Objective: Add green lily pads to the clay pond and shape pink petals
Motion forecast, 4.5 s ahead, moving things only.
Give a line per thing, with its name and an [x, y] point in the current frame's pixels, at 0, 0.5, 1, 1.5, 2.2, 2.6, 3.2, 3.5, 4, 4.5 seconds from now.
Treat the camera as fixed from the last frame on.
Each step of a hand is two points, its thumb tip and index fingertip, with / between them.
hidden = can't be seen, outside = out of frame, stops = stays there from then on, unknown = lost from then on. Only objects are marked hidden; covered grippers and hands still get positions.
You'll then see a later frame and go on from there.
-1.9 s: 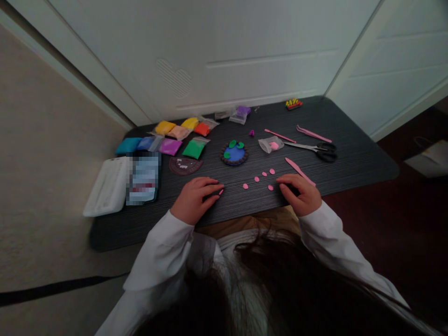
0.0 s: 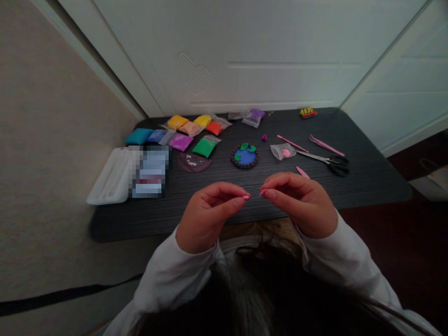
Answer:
pink clay petal: [246, 198] [258, 208] [258, 204] [256, 201] [260, 199] [261, 199] [261, 200] [261, 199] [260, 197] [261, 201]
left hand: [245, 201]/[244, 197] [257, 212]/[254, 196] [258, 211]/[257, 196] [255, 206]/[254, 196] [260, 206]/[258, 197] [262, 208]/[259, 198] [257, 204]/[258, 199] [258, 204]/[258, 200] [255, 204]/[255, 199] [259, 207]/[257, 199]
right hand: [265, 195]/[263, 192] [269, 207]/[267, 198] [266, 206]/[264, 196] [270, 211]/[265, 196] [267, 204]/[266, 204] [268, 205]/[267, 205] [267, 205]/[266, 205] [266, 205]/[265, 207] [264, 206]/[261, 202] [266, 208]/[262, 205]

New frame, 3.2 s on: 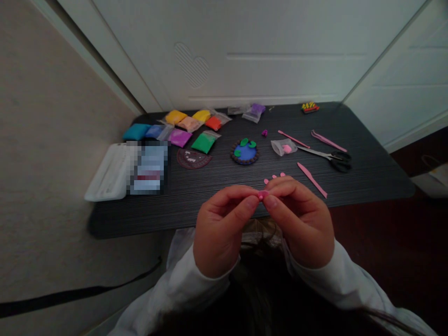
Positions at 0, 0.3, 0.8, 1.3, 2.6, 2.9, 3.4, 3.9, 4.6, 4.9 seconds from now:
pink clay petal: [260, 196] [261, 195] [259, 193] [260, 197] [251, 189] [252, 191] [252, 197] [252, 195] [242, 187] [242, 189]
left hand: [256, 200]/[257, 195] [258, 201]/[257, 196] [255, 200]/[255, 195] [258, 203]/[256, 195] [256, 195]/[252, 189] [255, 200]/[252, 188] [254, 203]/[255, 198] [255, 200]/[253, 197] [241, 191]/[240, 187] [242, 192]/[241, 187]
right hand: [267, 201]/[265, 201] [266, 201]/[265, 204] [263, 202]/[261, 199] [266, 204]/[262, 201] [257, 207]/[258, 196] [261, 203]/[258, 195] [261, 209]/[259, 197] [263, 210]/[259, 202] [302, 177]/[298, 170] [279, 178]/[277, 176]

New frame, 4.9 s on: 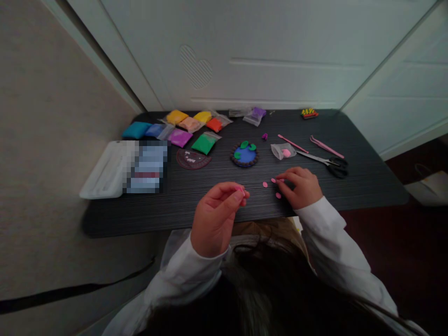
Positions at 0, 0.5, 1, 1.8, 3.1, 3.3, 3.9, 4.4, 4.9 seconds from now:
pink clay petal: [242, 191] [243, 191] [247, 191] [261, 203] [260, 202] stops
pink clay petal: [265, 185] [265, 185] [267, 185] [266, 197] [266, 201] [267, 201] [266, 200] [265, 197] hidden
left hand: [242, 194]/[241, 189] [245, 196]/[244, 191] [250, 197]/[247, 191] [263, 212]/[267, 204] [261, 208]/[262, 201] [261, 209]/[261, 202] [262, 207]/[262, 202] [260, 207]/[258, 201] [258, 209]/[260, 200]
right hand: [278, 182]/[276, 179] [269, 184]/[268, 179] [271, 186]/[269, 186] [277, 194]/[270, 194] [269, 204]/[270, 201] [270, 204]/[272, 204] [268, 207]/[266, 204] stops

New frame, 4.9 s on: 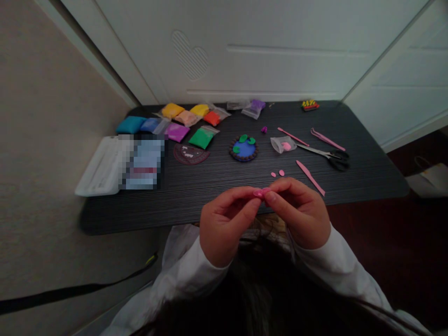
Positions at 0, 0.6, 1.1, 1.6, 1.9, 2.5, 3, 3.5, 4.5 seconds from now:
pink clay petal: [259, 194] [261, 195] [261, 197] [261, 196] [258, 196] [260, 198] [261, 196] [260, 198] [264, 215]
left hand: [258, 203]/[260, 194] [261, 204]/[263, 195] [260, 204]/[264, 195] [261, 204]/[262, 194] [260, 202]/[260, 195] [261, 203]/[262, 196] [260, 204]/[262, 193] [259, 207]/[263, 196] [263, 223]/[268, 215]
right hand: [267, 198]/[266, 197] [267, 201]/[266, 200] [267, 202]/[266, 198] [267, 201]/[265, 198] [269, 199]/[268, 198] [269, 197]/[267, 196] [267, 199]/[264, 197] [268, 202]/[264, 198] [267, 218]/[266, 215]

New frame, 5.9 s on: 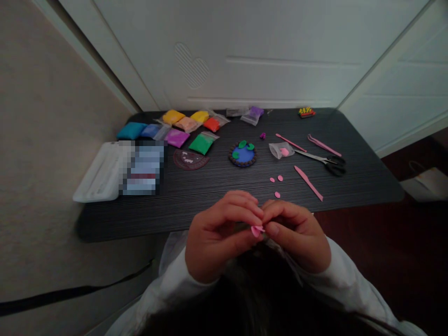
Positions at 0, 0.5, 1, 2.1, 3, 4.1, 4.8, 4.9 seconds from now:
pink clay petal: [257, 231] [249, 201] [250, 207] [262, 213] [262, 207] [263, 207] [267, 210] [267, 212]
left hand: [261, 235]/[262, 229] [251, 209]/[247, 200] [255, 215]/[247, 211] [265, 218]/[263, 211] [264, 218]/[259, 206] [265, 216]/[262, 206] [263, 221]/[266, 210] [261, 220]/[266, 210]
right hand: [269, 226]/[264, 221] [282, 195]/[279, 189] [279, 197]/[277, 196] [277, 212]/[278, 203] [271, 212]/[274, 203] [273, 210]/[276, 202] [269, 219]/[276, 205] [270, 220]/[277, 206]

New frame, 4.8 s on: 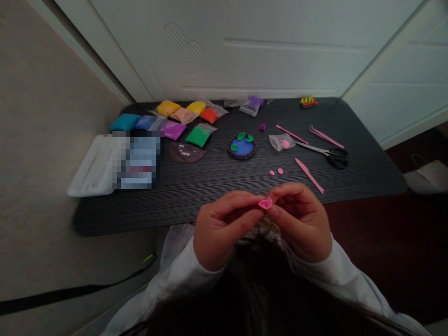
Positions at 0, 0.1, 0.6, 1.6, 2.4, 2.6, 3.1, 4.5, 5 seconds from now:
pink clay petal: [265, 203] [265, 205] [266, 211] [269, 223] [269, 220] [268, 216] [264, 210] [265, 210] [252, 199]
left hand: [262, 214]/[265, 202] [259, 214]/[265, 203] [263, 219]/[265, 210] [263, 231]/[267, 222] [263, 227]/[264, 221] [262, 223]/[262, 216] [262, 221]/[262, 212] [262, 219]/[263, 210] [253, 205]/[252, 195]
right hand: [268, 212]/[275, 198] [269, 214]/[276, 199] [270, 220]/[278, 203] [274, 233]/[285, 213] [274, 230]/[282, 212] [273, 225]/[279, 208] [270, 221]/[276, 204] [272, 219]/[278, 203] [287, 191]/[286, 180]

